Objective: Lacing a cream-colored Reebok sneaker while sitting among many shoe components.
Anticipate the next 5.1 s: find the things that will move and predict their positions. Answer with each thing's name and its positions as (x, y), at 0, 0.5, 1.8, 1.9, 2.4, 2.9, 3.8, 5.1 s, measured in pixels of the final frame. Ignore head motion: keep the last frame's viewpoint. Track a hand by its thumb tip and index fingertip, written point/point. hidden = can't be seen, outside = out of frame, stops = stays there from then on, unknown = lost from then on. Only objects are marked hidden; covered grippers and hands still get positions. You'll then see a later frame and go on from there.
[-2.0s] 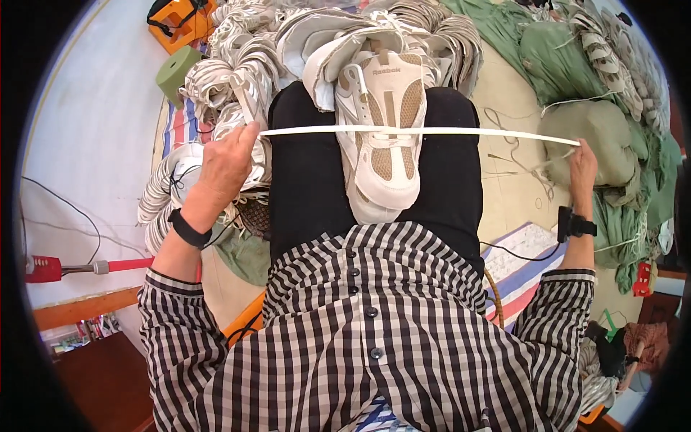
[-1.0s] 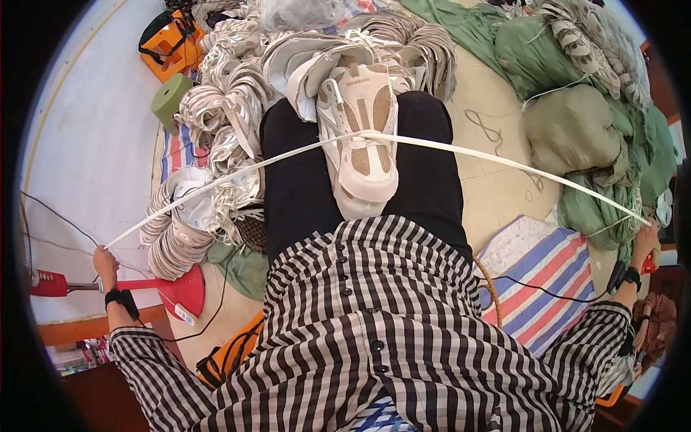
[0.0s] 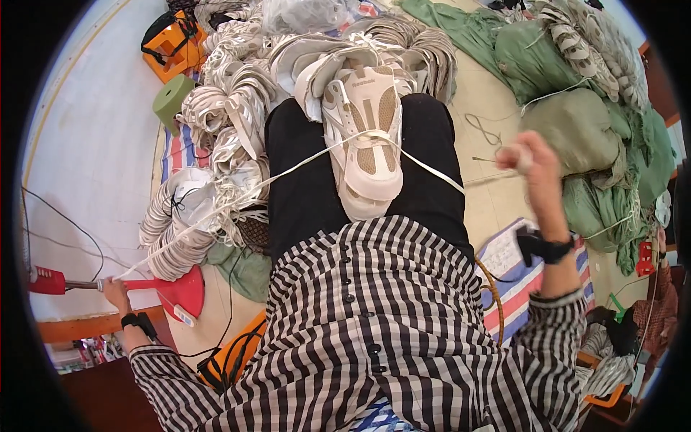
white flat shoelace: (373, 135) (374, 135) (374, 137) (374, 137) (372, 137) (372, 137) (373, 138) (417, 207)
left hand: (113, 275)/(114, 270) (267, 165)/(272, 157) (346, 134)/(347, 130) (346, 134)/(349, 127) (338, 139)/(353, 125) (354, 126)/(353, 120) (343, 143)/(344, 130) (456, 313)/(469, 302)
right hand: (523, 149)/(517, 150) (402, 128)/(409, 133) (401, 130)/(405, 134) (401, 130)/(405, 133) (413, 128)/(410, 123) (407, 124)/(403, 120) (402, 142)/(403, 128) (151, 147)/(167, 157)

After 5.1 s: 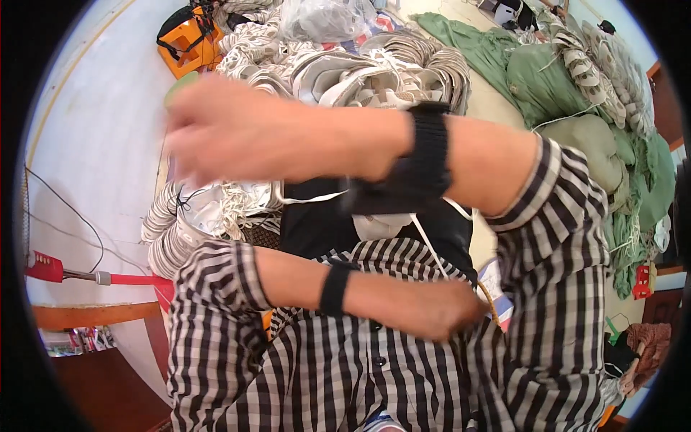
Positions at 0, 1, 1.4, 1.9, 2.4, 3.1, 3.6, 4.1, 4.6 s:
white flat shoelace: (425, 238) (381, 155) stops
cream Reebok sneaker upper: (384, 219) (384, 219) (384, 219) (384, 219) (384, 219) (382, 161) stops
right hand: (173, 157)/(190, 170) (450, 180)/(450, 177) (476, 125)/(463, 125) (497, 118)/(479, 118) (491, 131)/(474, 134) (408, 167)/(417, 172) (413, 155)/(401, 143) (403, 153)/(406, 147) (458, 134)/(459, 130)

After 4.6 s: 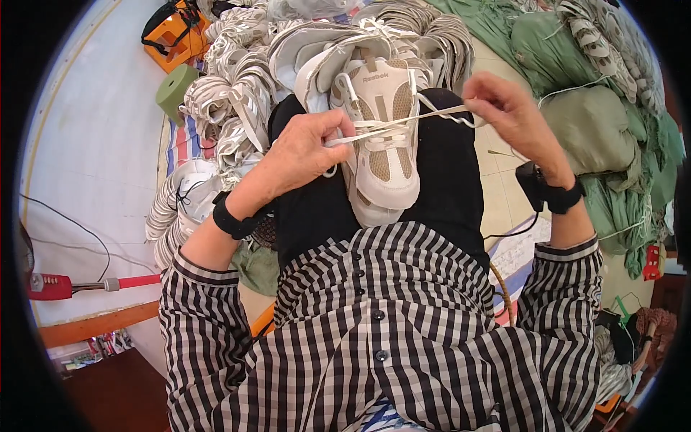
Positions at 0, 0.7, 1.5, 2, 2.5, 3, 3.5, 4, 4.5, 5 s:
left hand: (353, 145)/(350, 141) (357, 155)/(361, 146) (327, 148)/(330, 127) (277, 135)/(287, 125) (225, 146)/(233, 135) (142, 195)/(142, 195) (124, 245)/(123, 247) (137, 263)/(138, 265) (172, 214)/(176, 213) (327, 135)/(331, 130)
right hand: (466, 104)/(467, 100) (599, 108)/(596, 97) (525, 87)/(525, 80) (435, 124)/(428, 115) (511, 114)/(506, 106) (602, 192)/(601, 185) (622, 235)/(624, 231) (582, 178)/(581, 168) (422, 108)/(422, 110) (422, 112)/(424, 116)

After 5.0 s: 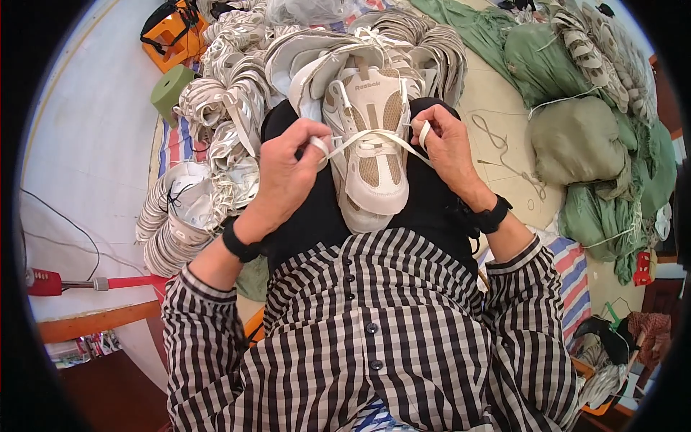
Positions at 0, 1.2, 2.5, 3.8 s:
white flat shoelace: (376, 137) (377, 138) (376, 140) (360, 142)
left hand: (321, 141)/(324, 136) (343, 130)/(347, 124) (340, 133)/(347, 122) (388, 198)/(395, 187)
right hand: (414, 121)/(415, 124) (410, 123)/(413, 124) (414, 123)/(412, 120) (376, 90)/(382, 103)

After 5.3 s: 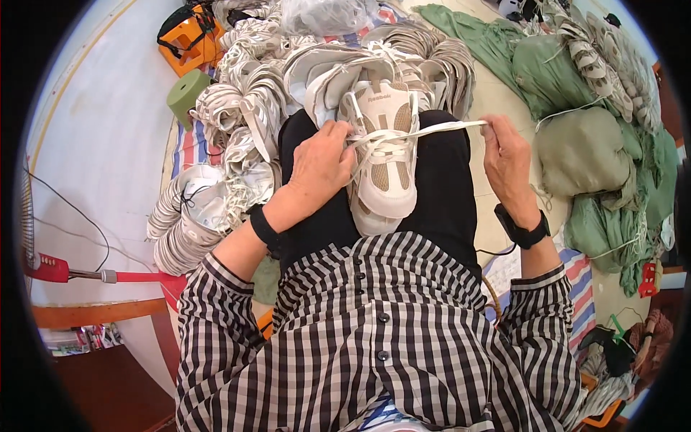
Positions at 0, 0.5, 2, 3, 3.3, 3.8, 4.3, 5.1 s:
left hand: (348, 150)/(348, 134) (368, 139)/(366, 131) (276, 184)/(278, 172) (344, 150)/(345, 146) (353, 156)/(361, 144) (339, 144)/(342, 133) (289, 149)/(289, 154) (257, 166)/(252, 166)
right hand: (487, 125)/(483, 119) (498, 115)/(486, 105) (412, 140)/(414, 129) (523, 110)/(526, 111) (569, 123)/(569, 120) (561, 97)/(566, 104) (443, 135)/(438, 116) (465, 118)/(461, 115)

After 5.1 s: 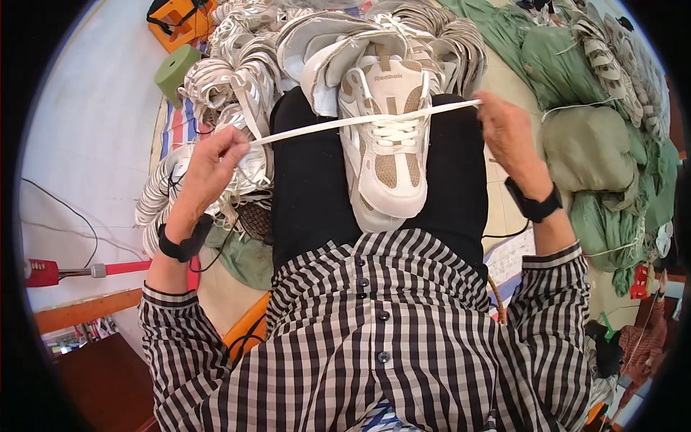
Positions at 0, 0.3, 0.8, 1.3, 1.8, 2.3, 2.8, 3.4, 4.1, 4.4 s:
left hand: (246, 150)/(241, 150) (245, 160)/(241, 149) (170, 167)/(167, 169) (140, 208)/(141, 210) (154, 220)/(156, 220) (170, 217)/(170, 215) (273, 161)/(269, 156) (341, 124)/(346, 112) (347, 116)/(345, 104) (352, 114)/(353, 99)
right hand: (481, 106)/(477, 102) (545, 120)/(544, 116) (586, 202)/(585, 198) (591, 230)/(592, 224) (446, 121)/(445, 120) (430, 113)/(434, 115) (440, 116)/(437, 110) stops

